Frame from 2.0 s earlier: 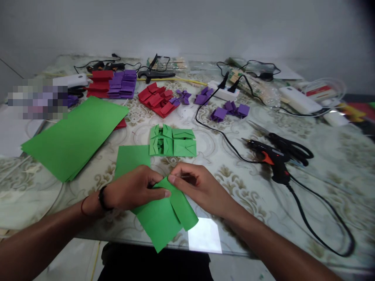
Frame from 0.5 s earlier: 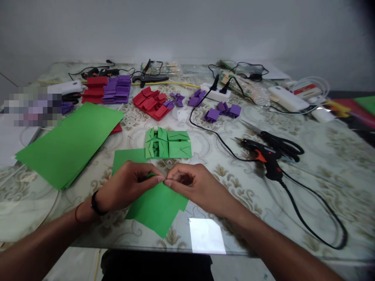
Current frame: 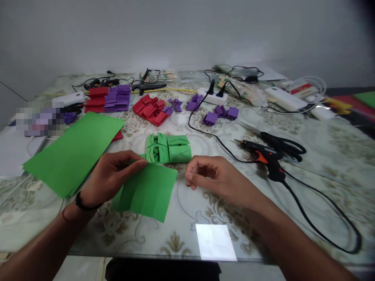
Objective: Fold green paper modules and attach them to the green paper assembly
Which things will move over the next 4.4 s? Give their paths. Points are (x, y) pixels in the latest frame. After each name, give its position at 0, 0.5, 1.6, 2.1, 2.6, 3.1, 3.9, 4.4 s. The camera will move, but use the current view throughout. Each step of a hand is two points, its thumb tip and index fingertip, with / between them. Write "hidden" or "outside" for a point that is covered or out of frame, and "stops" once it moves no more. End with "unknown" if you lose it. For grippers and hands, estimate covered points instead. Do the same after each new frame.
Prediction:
creased green paper module: (149, 192) (166, 209) (173, 204) (173, 203) (166, 183) (164, 184) (165, 183) (163, 175)
left hand: (149, 164)/(147, 171) (168, 185)/(168, 192) (161, 181)/(161, 186) (165, 190)/(168, 180) (161, 186)/(156, 170) (156, 171)/(146, 182) (163, 175)/(159, 160) (163, 175)/(155, 188)
right hand: (182, 176)/(187, 181) (171, 189)/(173, 191) (175, 183)/(177, 189) (170, 188)/(190, 192) (174, 177)/(181, 182) (172, 174)/(170, 175) (172, 174)/(171, 173) (169, 177)/(173, 162)

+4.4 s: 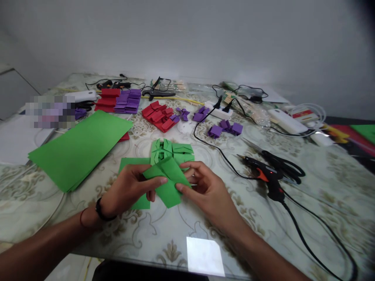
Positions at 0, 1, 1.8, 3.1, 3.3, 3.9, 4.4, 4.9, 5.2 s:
creased green paper module: (168, 180) (166, 192) (165, 195) (168, 202) (168, 204) (163, 189) (161, 184) (162, 185) (165, 189)
left hand: (168, 180)/(159, 191) (172, 189)/(170, 199) (172, 192)/(172, 198) (173, 198)/(149, 204) (172, 198)/(147, 204) (169, 184)/(155, 193) (166, 177)/(155, 188) (167, 181)/(152, 191) (170, 185)/(160, 190)
right hand: (174, 183)/(179, 169) (168, 189)/(181, 194) (173, 196)/(177, 195) (173, 180)/(185, 194) (175, 178)/(182, 194) (166, 190)/(181, 203) (165, 189)/(182, 207) (170, 185)/(180, 196) (172, 185)/(183, 196)

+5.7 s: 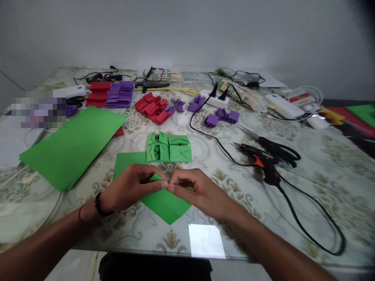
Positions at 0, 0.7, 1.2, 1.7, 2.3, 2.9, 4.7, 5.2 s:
creased green paper module: (166, 201) (160, 184) (162, 195) (162, 184) (166, 192) (167, 198) (159, 187) (165, 168)
left hand: (167, 184)/(163, 190) (159, 167)/(156, 175) (161, 176)/(161, 180) (162, 173)/(161, 178) (161, 186)/(161, 188) (167, 184)/(167, 189) (155, 170)/(161, 170) (158, 174)/(154, 147)
right hand: (165, 189)/(176, 196) (174, 172)/(174, 174) (174, 183)/(176, 186) (171, 177)/(172, 178) (174, 188)/(173, 192) (176, 188)/(176, 192) (179, 220)/(172, 225) (173, 165)/(174, 155)

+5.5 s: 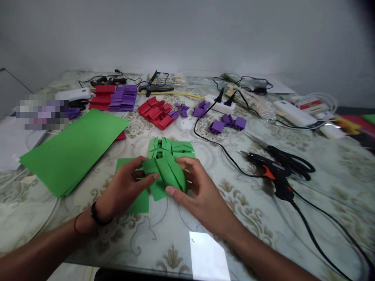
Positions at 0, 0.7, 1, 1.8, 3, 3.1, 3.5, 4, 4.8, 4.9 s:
creased green paper module: (166, 176) (165, 183) (167, 180) (169, 189) (170, 173) (170, 173) (170, 177) (161, 204) (165, 202) (165, 202)
left hand: (161, 176)/(156, 169) (162, 183)/(158, 173) (158, 175)/(144, 187) (147, 166)/(156, 174) (164, 200)/(166, 176) (166, 200)/(165, 174) (165, 192)/(159, 169) (166, 183)/(157, 187) (168, 188)/(168, 174) (168, 187)/(167, 177)
right hand: (166, 185)/(174, 162) (169, 183)/(178, 160) (184, 174)/(181, 162) (191, 171)/(180, 175) (188, 174)/(189, 181) (187, 172)/(191, 178) (180, 176)/(187, 154) (169, 189)/(177, 181) (174, 183)/(173, 176) (171, 184)/(172, 177)

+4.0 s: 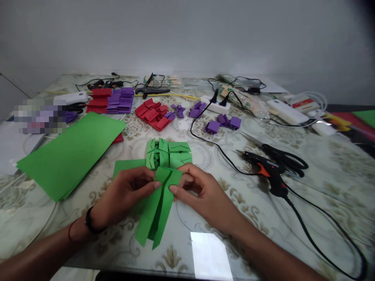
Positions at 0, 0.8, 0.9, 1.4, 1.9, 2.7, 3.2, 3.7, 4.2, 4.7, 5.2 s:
creased green paper module: (159, 205) (163, 202) (163, 202) (161, 211) (161, 200) (162, 191) (161, 193) (163, 198) (161, 193) (158, 185) (160, 187)
left hand: (163, 183)/(154, 188) (165, 188)/(165, 175) (165, 187)/(165, 177) (164, 184)/(153, 205) (161, 180)/(156, 179) (162, 191)/(160, 181) (164, 190)/(163, 192) (165, 191)/(162, 201) (162, 184)/(157, 200) (163, 190)/(160, 195) (152, 171)/(167, 170)
right hand: (167, 189)/(174, 181) (171, 184)/(170, 176) (168, 184)/(169, 177) (163, 184)/(168, 191) (171, 185)/(161, 174) (162, 201)/(169, 191) (162, 195)/(165, 194) (167, 186)/(169, 198) (164, 187)/(168, 189) (159, 192)/(168, 197) (175, 183)/(170, 184)

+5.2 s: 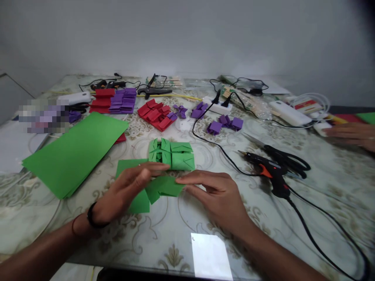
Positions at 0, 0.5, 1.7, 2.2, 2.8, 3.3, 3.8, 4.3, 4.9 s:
creased green paper module: (163, 187) (166, 182) (172, 181) (179, 189) (173, 181) (173, 176) (174, 178) (172, 177) (174, 199)
left hand: (156, 170)/(170, 170) (159, 176)/(164, 171) (160, 187)/(156, 185) (165, 196)/(163, 198) (156, 191)/(151, 192) (152, 177)/(152, 176) (158, 184)/(160, 186) (159, 182)/(155, 181) (159, 200)/(163, 205)
right hand: (178, 183)/(174, 184) (174, 191)/(167, 181) (185, 192)/(187, 186) (175, 201)/(171, 192) (178, 190)/(191, 190) (181, 183)/(193, 186) (178, 186)/(190, 187) (178, 184)/(191, 188) (185, 200)/(180, 201)

